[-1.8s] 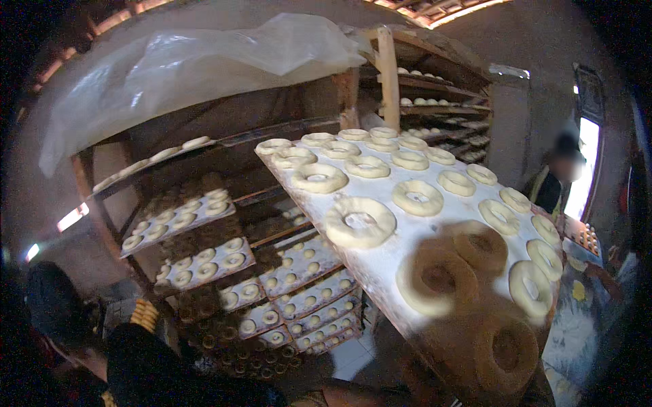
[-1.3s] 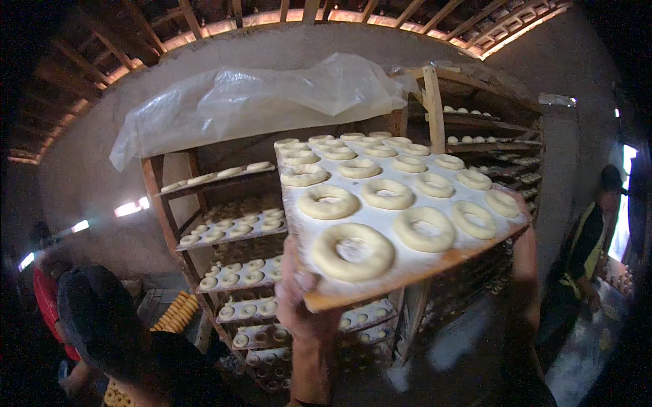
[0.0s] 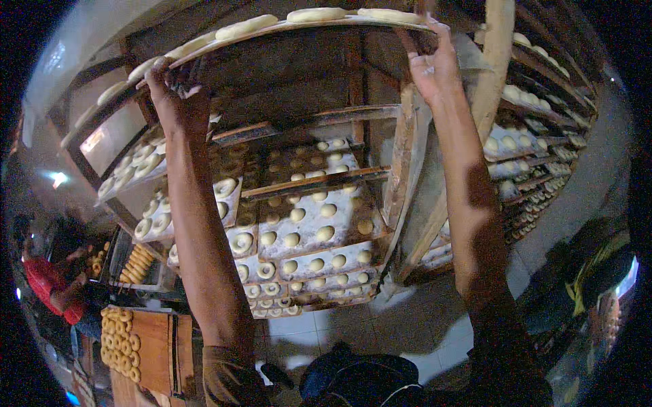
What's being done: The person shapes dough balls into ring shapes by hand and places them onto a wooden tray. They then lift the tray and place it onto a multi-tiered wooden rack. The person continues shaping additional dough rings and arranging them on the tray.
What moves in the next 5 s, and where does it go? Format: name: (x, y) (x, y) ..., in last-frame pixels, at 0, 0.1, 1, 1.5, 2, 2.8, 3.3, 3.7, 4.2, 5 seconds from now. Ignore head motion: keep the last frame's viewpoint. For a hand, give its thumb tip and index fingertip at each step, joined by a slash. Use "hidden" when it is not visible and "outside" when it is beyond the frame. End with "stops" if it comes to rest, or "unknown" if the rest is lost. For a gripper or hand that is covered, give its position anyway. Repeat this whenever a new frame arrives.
dough ball: hidden hidden outside outside (513, 401) (521, 400) stops
left hand: (158, 60)/(173, 54) (171, 52)/(185, 48) (373, 335)/(368, 336) outside (507, 401)/(514, 402) outside outside outside outside outside
right hand: (432, 21)/(425, 18) (427, 20)/(421, 19) (375, 360)/(368, 364) outside outside outside outside outside outside outside

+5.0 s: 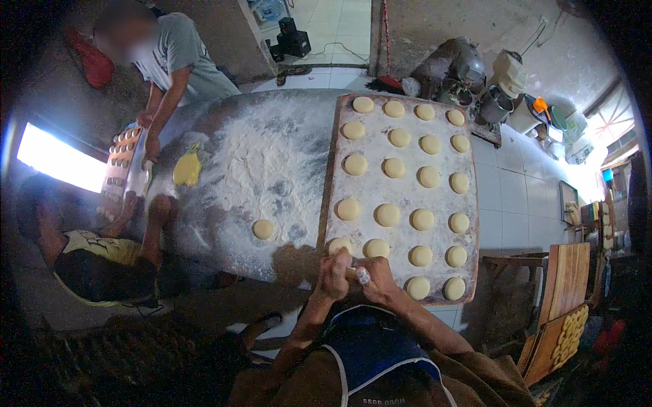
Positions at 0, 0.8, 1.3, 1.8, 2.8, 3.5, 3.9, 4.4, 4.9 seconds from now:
dough piece: (352, 273) (321, 286) (336, 286) stops
dough ball: (418, 288) (418, 288) (418, 288) (418, 288) (418, 288) (418, 288) (418, 288) (384, 294) (343, 298)
dough piece: (454, 288) (454, 288) (454, 288) (454, 288) (454, 288) (454, 288) (454, 288) (408, 263) (361, 237)
left hand: (337, 262)/(345, 256) (320, 279)/(310, 270) (406, 275)/(389, 277) (476, 177)/(472, 175) (484, 110)/(483, 115) (513, 199)/(511, 203) (493, 285)/(488, 289) (424, 286)/(412, 288) (350, 299)/(332, 288)
right hand: (350, 274)/(356, 275) (451, 306)/(449, 270) (526, 206)/(523, 198) (485, 138)/(486, 136) (451, 89)/(449, 92) (491, 170)/(489, 177) (475, 240)/(469, 252) (466, 291)/(455, 294) (457, 294)/(456, 295)

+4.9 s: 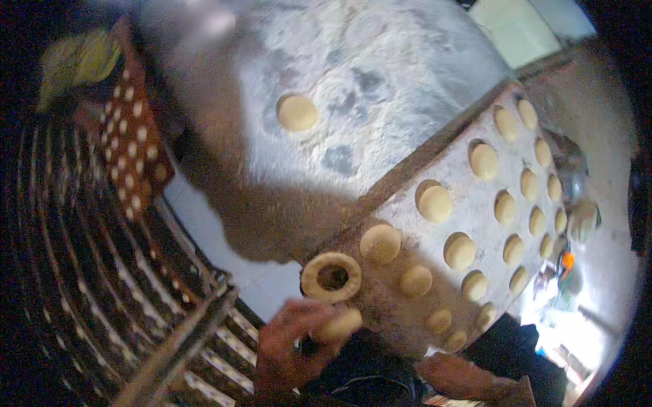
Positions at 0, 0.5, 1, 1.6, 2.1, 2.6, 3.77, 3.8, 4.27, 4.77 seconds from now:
dough ball: (337, 326) (308, 163) stops
dough piece: (401, 246) (378, 165) (378, 198) (389, 217) (365, 280) (363, 313) (381, 322) stops
dough ball: (380, 244) (380, 244) (380, 244) (380, 244) (380, 244) (380, 244) (380, 244) (380, 244) (379, 235) (351, 111)
dough piece: (439, 322) (439, 322) (439, 322) (439, 322) (439, 322) (439, 322) (439, 322) (439, 322) (435, 307) (393, 176)
left hand: (342, 329)/(333, 300) (304, 184)/(290, 162) (370, 208)/(366, 183) (372, 189)/(390, 185) (389, 232)/(378, 241) (375, 294)/(386, 278) (390, 283)/(394, 268) (387, 286)/(393, 271) (372, 239)/(380, 215) (352, 128)/(356, 92)
right hand: (426, 377)/(422, 372) (384, 164)/(397, 148) (380, 207)/(407, 186) (416, 219)/(401, 209) (398, 271)/(372, 264) (365, 313)/(377, 299) (368, 328)/(402, 328) (366, 331)/(403, 333) (426, 305)/(447, 304) (393, 182)/(407, 176)

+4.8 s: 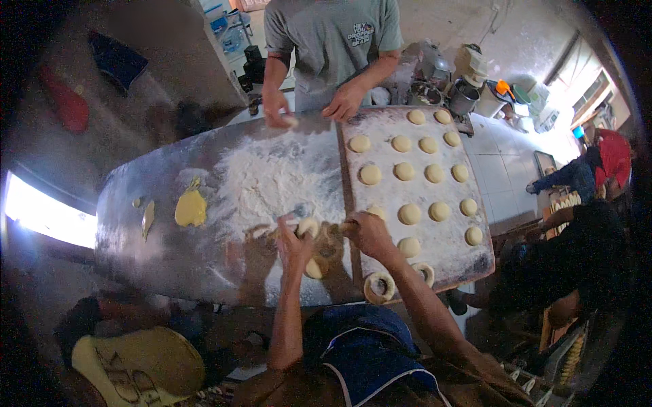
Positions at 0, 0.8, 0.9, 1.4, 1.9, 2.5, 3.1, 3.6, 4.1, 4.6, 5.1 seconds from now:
dough ball: (307, 227) (289, 221) stops
dough piece: (348, 229) (348, 232) (358, 237) (372, 239) (365, 243) (364, 261) (379, 245) stops
dough piece: (409, 246) (409, 246) (409, 246) (409, 246) (409, 246) (409, 246) (409, 246) (388, 244) (320, 237) (323, 252) (331, 253)
left hand: (315, 232)/(299, 218) (343, 230)/(340, 218) (353, 240)/(350, 222) (354, 215)/(365, 219) (344, 231)/(352, 231) (355, 244)/(364, 248) (371, 237)/(366, 231) (311, 259)/(307, 255) (300, 252)/(296, 246) (317, 252)/(315, 237) (318, 236)/(325, 237)
right hand: (352, 230)/(354, 221) (349, 239)/(351, 216) (365, 227)/(360, 216) (376, 225)/(376, 238) (366, 244)/(368, 240) (367, 259)/(370, 264) (414, 255)/(423, 237) (385, 249)/(393, 239) (323, 238)/(330, 225) (330, 246)/(327, 233) (337, 239)/(335, 253)

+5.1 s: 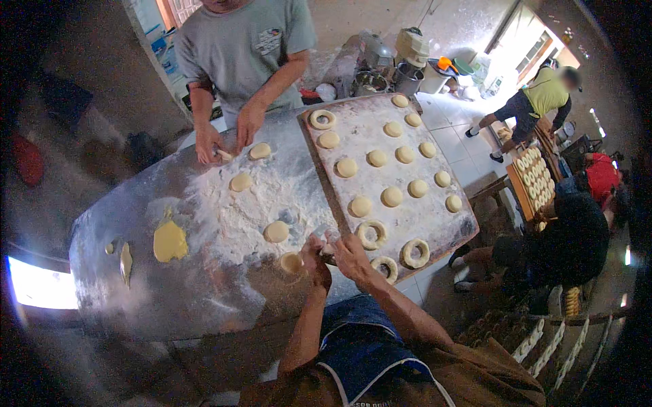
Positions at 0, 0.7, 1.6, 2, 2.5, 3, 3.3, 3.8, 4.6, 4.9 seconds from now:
dough piece: (328, 251) (395, 254) (437, 252) (442, 239) stops
dough piece: (453, 203) (453, 203) (453, 203) (453, 203) (447, 202) (325, 234) (305, 241) (298, 253) (338, 250) (366, 247)
left hand: (311, 239)/(316, 239) (383, 240)/(379, 240) (440, 241)/(429, 242) (431, 223)/(424, 222) (439, 237)/(433, 226) (340, 279)/(335, 275) (309, 278)/(303, 273) (302, 251)/(295, 243) (302, 236)/(319, 232) (348, 238)/(355, 239)
right hand: (332, 236)/(331, 250) (395, 247)/(391, 254) (439, 247)/(435, 254) (448, 245)/(452, 236) (448, 207)/(453, 204) (331, 235)/(333, 224) (309, 235)/(312, 228) (309, 256)/(313, 233) (344, 240)/(342, 244) (372, 241)/(366, 245)

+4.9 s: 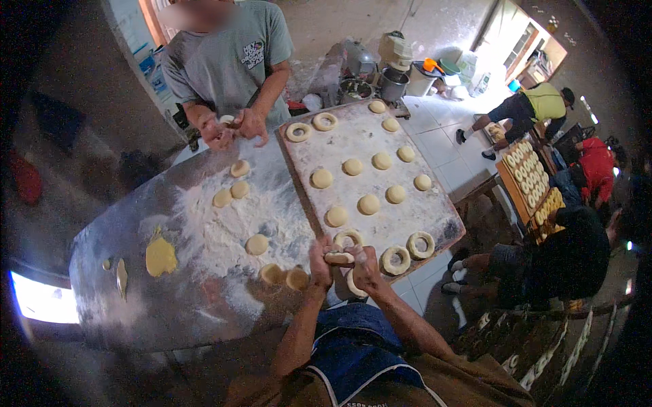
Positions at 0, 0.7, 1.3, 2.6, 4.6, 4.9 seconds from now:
dough piece: (339, 257) (399, 249) (378, 230) stops
dough piece: (396, 193) (396, 193) (396, 193) (276, 254) (392, 241) (391, 236)
left hand: (322, 249)/(330, 249) (392, 236)/(381, 237) (371, 224)/(362, 220) (272, 262)/(262, 253) (380, 226)/(382, 232) (383, 243)/(373, 241)
right hand: (346, 251)/(342, 255) (394, 249)/(397, 252) (399, 226)/(405, 206) (284, 255)/(285, 245) (400, 230)/(395, 243) (402, 237)/(402, 234)

